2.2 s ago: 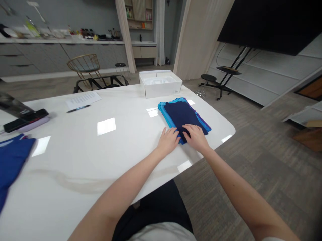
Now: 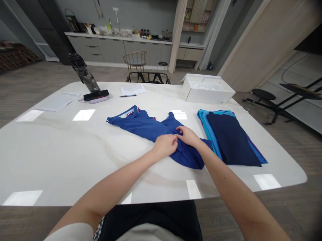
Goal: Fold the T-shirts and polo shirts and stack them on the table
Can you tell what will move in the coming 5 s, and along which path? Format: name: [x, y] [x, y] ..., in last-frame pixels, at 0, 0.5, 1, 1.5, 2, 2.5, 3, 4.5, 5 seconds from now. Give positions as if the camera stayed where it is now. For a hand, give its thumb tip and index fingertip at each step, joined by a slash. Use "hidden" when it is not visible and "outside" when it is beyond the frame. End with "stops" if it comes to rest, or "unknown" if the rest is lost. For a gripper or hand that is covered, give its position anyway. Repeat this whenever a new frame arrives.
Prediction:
royal blue polo shirt with striped trim: [164, 134] [164, 138] [160, 141] [148, 137] [144, 134] [138, 134] [143, 132] [155, 127] [148, 124]
left hand: [175, 141]/[174, 142] [167, 126]/[167, 120] [155, 121]/[156, 122] [119, 125]/[119, 121] [108, 114]/[107, 113] [116, 118]/[121, 114] [123, 118]/[123, 114] [143, 103]/[138, 100] [149, 125]/[150, 119]
right hand: [175, 135]/[176, 130] [165, 142]/[162, 139] [162, 125]/[165, 122] [159, 126]/[161, 125] [146, 116]/[147, 115] [130, 116]/[134, 115] [177, 109]/[172, 110] [155, 104]/[158, 101] [156, 127]/[156, 122]

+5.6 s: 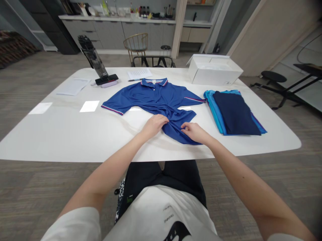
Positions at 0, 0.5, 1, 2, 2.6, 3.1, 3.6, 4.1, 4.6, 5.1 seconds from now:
royal blue polo shirt with striped trim: [162, 107] [162, 109] [160, 106] [156, 123] [158, 122] [159, 119] [160, 119] [160, 122] stops
left hand: [166, 122]/[169, 123] [166, 134]/[169, 132] [150, 119]/[153, 118] [143, 139]/[139, 127] [151, 135]/[149, 123] [159, 140]/[158, 128] [155, 123]/[152, 112] [133, 101]/[128, 97] [134, 97]/[129, 95] [148, 89]/[145, 87]
right hand: [182, 130]/[181, 130] [177, 134]/[177, 131] [157, 133]/[158, 133] [196, 144]/[198, 144] [178, 133]/[181, 122] [174, 135]/[175, 124] [172, 118]/[173, 111] [188, 100]/[191, 105] [192, 104]/[196, 106] [164, 89]/[168, 87]

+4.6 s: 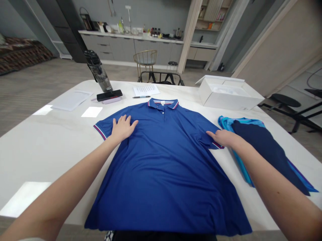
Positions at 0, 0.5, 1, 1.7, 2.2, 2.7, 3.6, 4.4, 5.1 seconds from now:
royal blue polo shirt with striped trim: [164, 153] [164, 149] [162, 143] [163, 146] [163, 148] [162, 149] [163, 150] [166, 151] [164, 147]
left hand: [138, 121]/[132, 116] [154, 110]/[151, 107] [154, 103]/[153, 102] [138, 111]/[135, 107] [138, 112]/[135, 107] [149, 109]/[147, 104] [160, 110]/[156, 106] [166, 156]/[162, 142] [193, 107]/[194, 106]
right hand: [207, 134]/[210, 136] [173, 112]/[176, 108] [171, 104]/[175, 101] [190, 113]/[194, 110] [201, 113]/[200, 109] [179, 107]/[182, 104] [167, 108]/[170, 104] [178, 161]/[177, 150] [216, 114]/[215, 113]

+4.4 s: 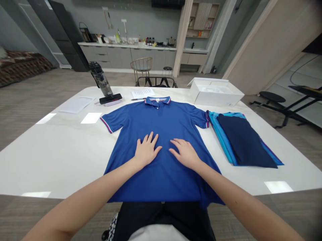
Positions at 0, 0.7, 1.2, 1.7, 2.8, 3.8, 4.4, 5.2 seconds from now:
royal blue polo shirt with striped trim: [161, 141] [161, 141] [161, 140] [160, 138] [156, 142] [155, 141] [155, 143] [151, 152]
left hand: [161, 145]/[158, 134] [184, 105]/[185, 104] [191, 107]/[192, 107] [171, 98]/[174, 103] [153, 110]/[148, 104] [162, 126]/[165, 125] [177, 150]/[180, 149] [173, 172]/[176, 172]
right hand: [171, 148]/[170, 140] [204, 110]/[204, 110] [204, 110]/[203, 110] [171, 97]/[170, 99] [171, 105]/[172, 101] [167, 125]/[168, 126] [188, 162]/[192, 163] [177, 213]/[173, 199]

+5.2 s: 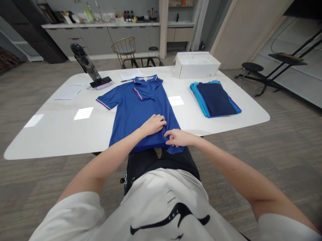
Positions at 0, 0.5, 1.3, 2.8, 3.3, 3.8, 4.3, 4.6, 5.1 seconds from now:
royal blue polo shirt with striped trim: [144, 112] [141, 112] [145, 112] [144, 112] [143, 114] [140, 107] [148, 111] [148, 111] [152, 109]
left hand: [163, 125]/[165, 126] [155, 128]/[160, 131] [151, 116]/[151, 117] [119, 88]/[118, 86] [102, 95]/[100, 98] [121, 60]/[121, 67] [139, 84]/[141, 81] [136, 83]/[137, 83] [137, 79]/[136, 78]
right hand: [167, 144]/[164, 140] [160, 145]/[160, 140] [158, 113]/[158, 112] [145, 78]/[145, 78] [120, 86]/[120, 85] [130, 74]/[130, 74] [151, 85]/[155, 88] [152, 87]/[153, 87] [159, 82]/[161, 82]

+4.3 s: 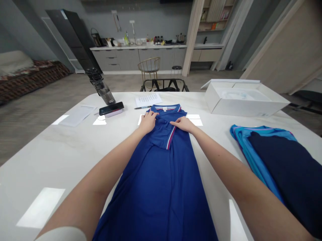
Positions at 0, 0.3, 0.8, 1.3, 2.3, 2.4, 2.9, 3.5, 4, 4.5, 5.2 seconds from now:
royal blue polo shirt with striped trim: [161, 162] [161, 161] [166, 157] [167, 167] [162, 191] [161, 191] [165, 202] [164, 204] [165, 199] [165, 192] [166, 151]
left hand: [154, 119]/[158, 115] [152, 115]/[152, 115] [154, 111]/[153, 109] [159, 148]/[157, 148] outside/[139, 233] outside outside outside outside outside [146, 167]/[157, 162]
right hand: [170, 122]/[175, 126] [171, 125]/[173, 126] [182, 118]/[184, 118] [168, 139]/[167, 137] [152, 217]/[149, 215] [154, 223]/[150, 222] [167, 234]/[161, 234] outside outside outside [193, 170]/[185, 159]

